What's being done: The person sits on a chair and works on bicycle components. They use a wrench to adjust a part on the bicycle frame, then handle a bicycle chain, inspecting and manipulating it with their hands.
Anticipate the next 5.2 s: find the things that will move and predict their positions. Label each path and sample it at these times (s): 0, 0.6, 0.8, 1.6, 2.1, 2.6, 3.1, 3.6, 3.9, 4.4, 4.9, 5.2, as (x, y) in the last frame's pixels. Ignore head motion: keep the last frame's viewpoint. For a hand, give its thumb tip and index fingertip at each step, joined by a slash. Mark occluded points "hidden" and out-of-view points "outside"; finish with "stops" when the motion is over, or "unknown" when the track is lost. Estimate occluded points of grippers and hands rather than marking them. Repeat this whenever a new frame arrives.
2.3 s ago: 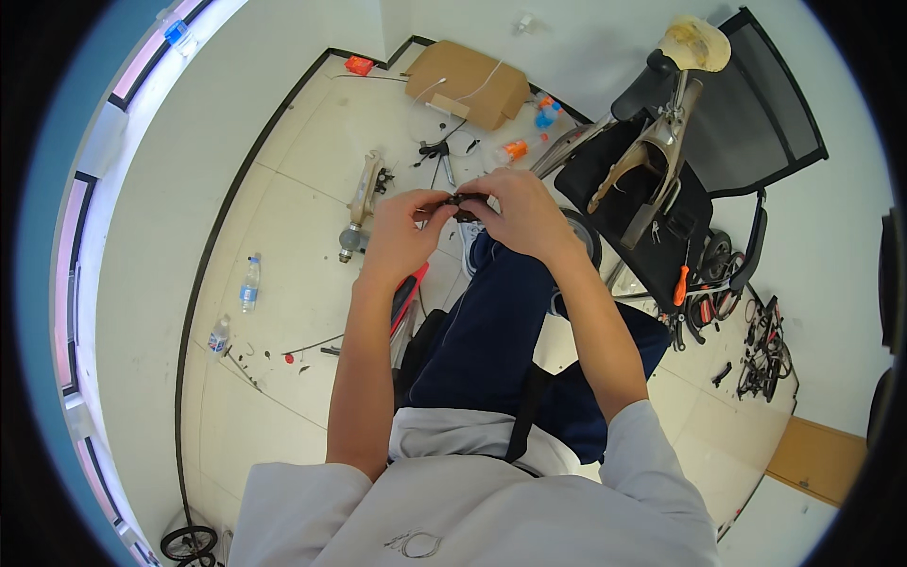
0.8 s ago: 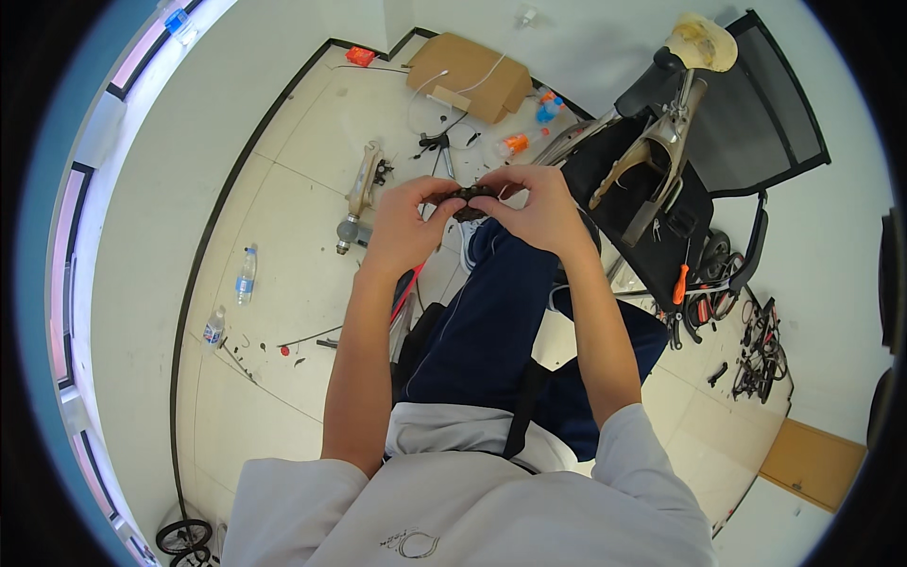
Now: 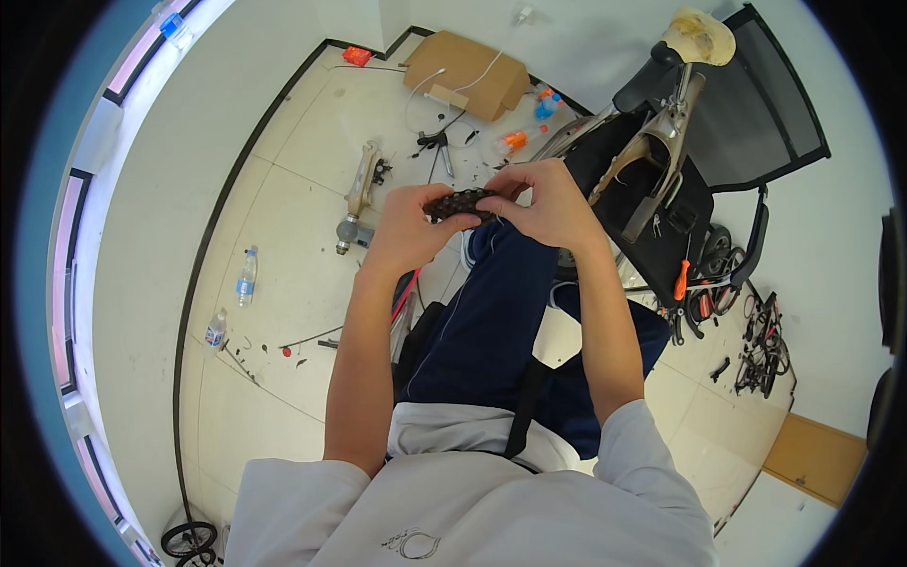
dark bicycle chain: (461, 204) (464, 214) (463, 220) (483, 199) (489, 198) (481, 219) (480, 196) (479, 196) (473, 225) (473, 219) (472, 207) (471, 208)
left hand: (472, 223)/(455, 214) (469, 241)/(462, 217) (468, 244)/(460, 221) (460, 209)/(457, 198) (470, 207)/(464, 192) (474, 223)/(467, 206) (466, 214)/(460, 198) (463, 209)/(457, 196) (457, 229)/(454, 216) (469, 231)/(464, 207) stops
right hand: (485, 207)/(490, 196) (483, 221)/(485, 211) (484, 228)/(486, 219) (489, 207)/(489, 198) (492, 192)/(487, 186) (483, 211)/(485, 206) (490, 188)/(490, 178) (489, 183)/(485, 175) (477, 215)/(475, 193) (484, 216)/(485, 206) (484, 212)/(484, 199) (489, 207)/(492, 205)

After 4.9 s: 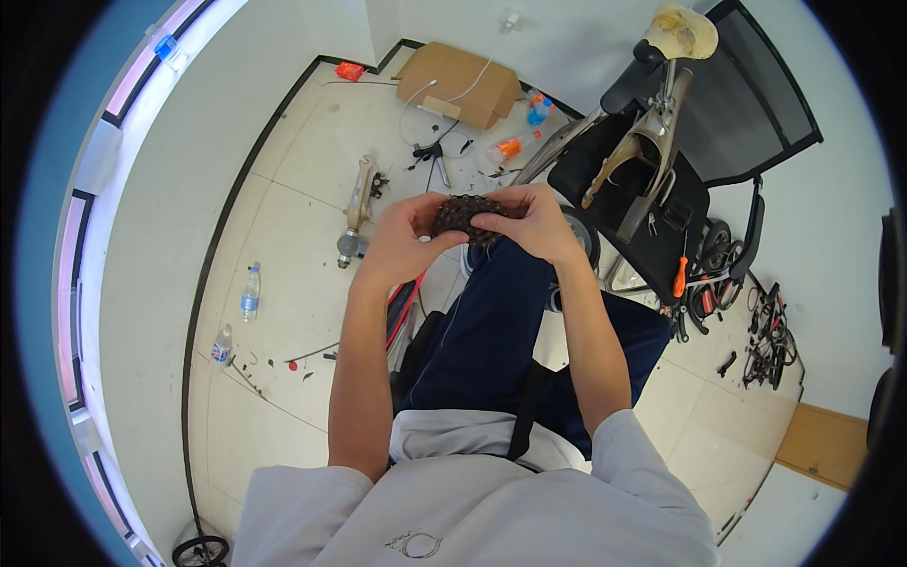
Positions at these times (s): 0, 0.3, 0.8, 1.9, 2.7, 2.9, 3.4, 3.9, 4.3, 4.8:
dark bicycle chain: (465, 217) (464, 218) (461, 202) (455, 208) (465, 187) (458, 201) (462, 231) (464, 226) (471, 229) (469, 219)
left hand: (462, 238)/(457, 209) (462, 237)/(455, 212) (459, 217)/(449, 196) (455, 208)/(449, 208) (440, 193)/(439, 186) (441, 202)/(436, 196) (450, 223)/(443, 210) (449, 216)/(449, 203) (459, 220)/(458, 207) (456, 218)/(453, 200)
right hand: (477, 221)/(476, 208) (481, 216)/(485, 214) (494, 203)/(489, 194) (475, 199)/(473, 192) (465, 207)/(465, 196) (469, 210)/(469, 191) (466, 217)/(466, 212) (470, 219)/(468, 201) (472, 228)/(476, 216) (476, 210)/(477, 206)

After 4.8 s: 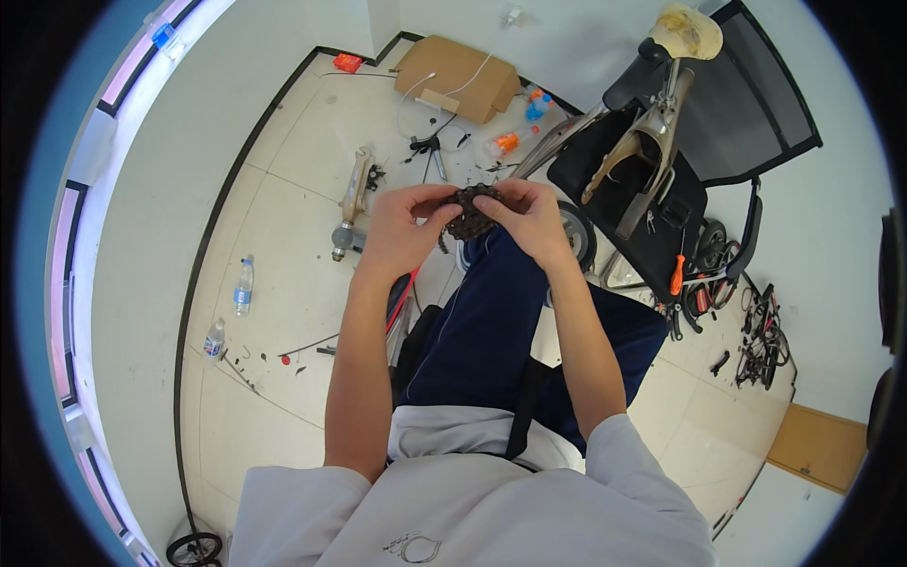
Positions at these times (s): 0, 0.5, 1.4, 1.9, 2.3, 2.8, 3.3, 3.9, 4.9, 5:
dark bicycle chain: (469, 211) (479, 213) (477, 226) (476, 236) (482, 215) (488, 209) (486, 202) (473, 201) (466, 213) (467, 214)
left hand: (456, 210)/(454, 191) (464, 211)/(457, 198) (469, 217)/(465, 204) (462, 220)/(458, 211) (466, 208)/(460, 203) (458, 203)/(456, 193) (455, 197)/(454, 187) (454, 194)/(449, 175) (462, 216)/(451, 188) (463, 217)/(452, 189)
right hand: (477, 202)/(477, 198) (482, 203)/(483, 197) (482, 204)/(481, 203) (474, 232)/(476, 228) (485, 212)/(482, 204) (493, 205)/(490, 197) (492, 197)/(489, 189) (484, 194)/(478, 190) (487, 204)/(483, 200) (488, 206)/(483, 202)

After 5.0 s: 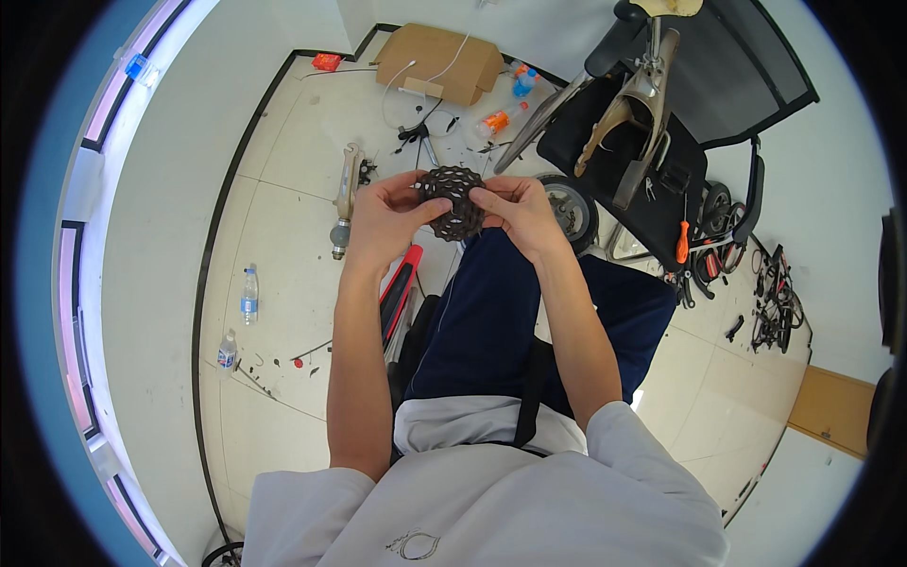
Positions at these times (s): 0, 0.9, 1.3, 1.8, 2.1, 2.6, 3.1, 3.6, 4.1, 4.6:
dark bicycle chain: (452, 201) (454, 195) (455, 192) (452, 186) (479, 199) (467, 192) (482, 199) (465, 202) (458, 190) (458, 184)
left hand: (447, 205)/(434, 178) (443, 188)/(433, 174) (438, 182)/(435, 173) (433, 175)/(431, 169) (458, 203)/(451, 193) (459, 197)/(446, 187) (474, 196)/(460, 185) (456, 207)/(445, 184) (450, 190)/(443, 174) (445, 189)/(440, 175)
right hand: (472, 191)/(468, 187) (464, 203)/(460, 191) (462, 200)/(458, 188) (462, 191)/(460, 189) (475, 204)/(476, 193) (475, 200)/(474, 198) (502, 211)/(493, 200) (483, 218)/(478, 208) (472, 211)/(466, 204) (494, 191)/(487, 193)

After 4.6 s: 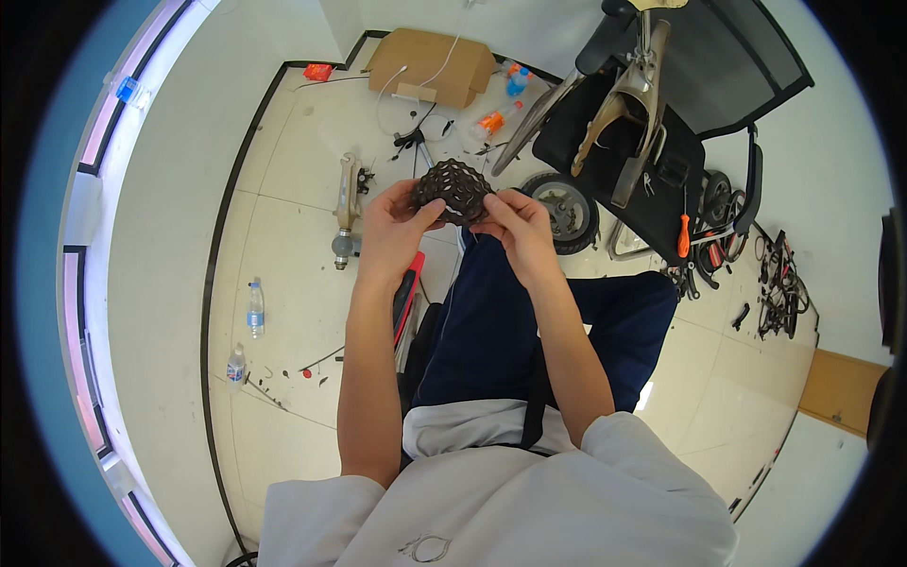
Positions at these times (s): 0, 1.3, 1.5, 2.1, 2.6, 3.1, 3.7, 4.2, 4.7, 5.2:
dark bicycle chain: (453, 193) (355, 105) (342, 130) (356, 169) (378, 172) (389, 173) (390, 170) (385, 163) (391, 162) (393, 161)
left hand: (440, 199)/(435, 185) (388, 181)/(356, 166) (378, 178)/(339, 164) (374, 181)/(361, 169) (391, 183)/(383, 171) (386, 185)/(375, 174) (383, 180)/(377, 165) (376, 180)/(370, 166) (398, 187)/(392, 169) (395, 185)/(393, 169)
right hand: (489, 198)/(483, 200) (342, 75)/(343, 72) (328, 105)/(332, 103) (343, 153)/(347, 141) (379, 160)/(357, 141) (407, 172)/(396, 155) (400, 174)/(400, 162) (404, 178)/(406, 170) (404, 148)/(402, 142) (404, 176)/(410, 169)

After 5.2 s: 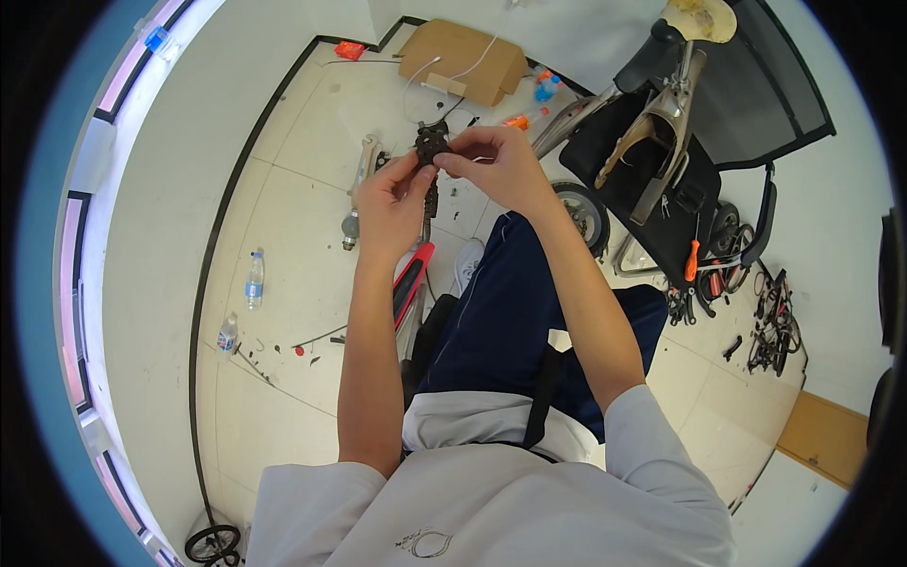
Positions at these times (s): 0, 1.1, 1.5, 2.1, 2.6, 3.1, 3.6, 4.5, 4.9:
dark bicycle chain: (431, 146) (440, 150) (435, 167) (425, 156) (436, 155) (449, 145) (442, 162) (443, 166) (468, 134)
left hand: (429, 170)/(428, 153) (441, 168)/(443, 151) (426, 163)/(435, 149) (434, 168)/(417, 133) (449, 180)/(426, 131) (448, 174)/(445, 166) (431, 163)/(442, 151) (449, 195)/(439, 129) (451, 180)/(437, 151)
right hand: (441, 162)/(447, 157) (447, 169)/(438, 132) (446, 166)/(432, 136) (446, 181)/(431, 153) (452, 153)/(437, 152) (454, 157)/(453, 116) (448, 182)/(441, 135) (465, 167)/(441, 164) (493, 140)/(460, 134)

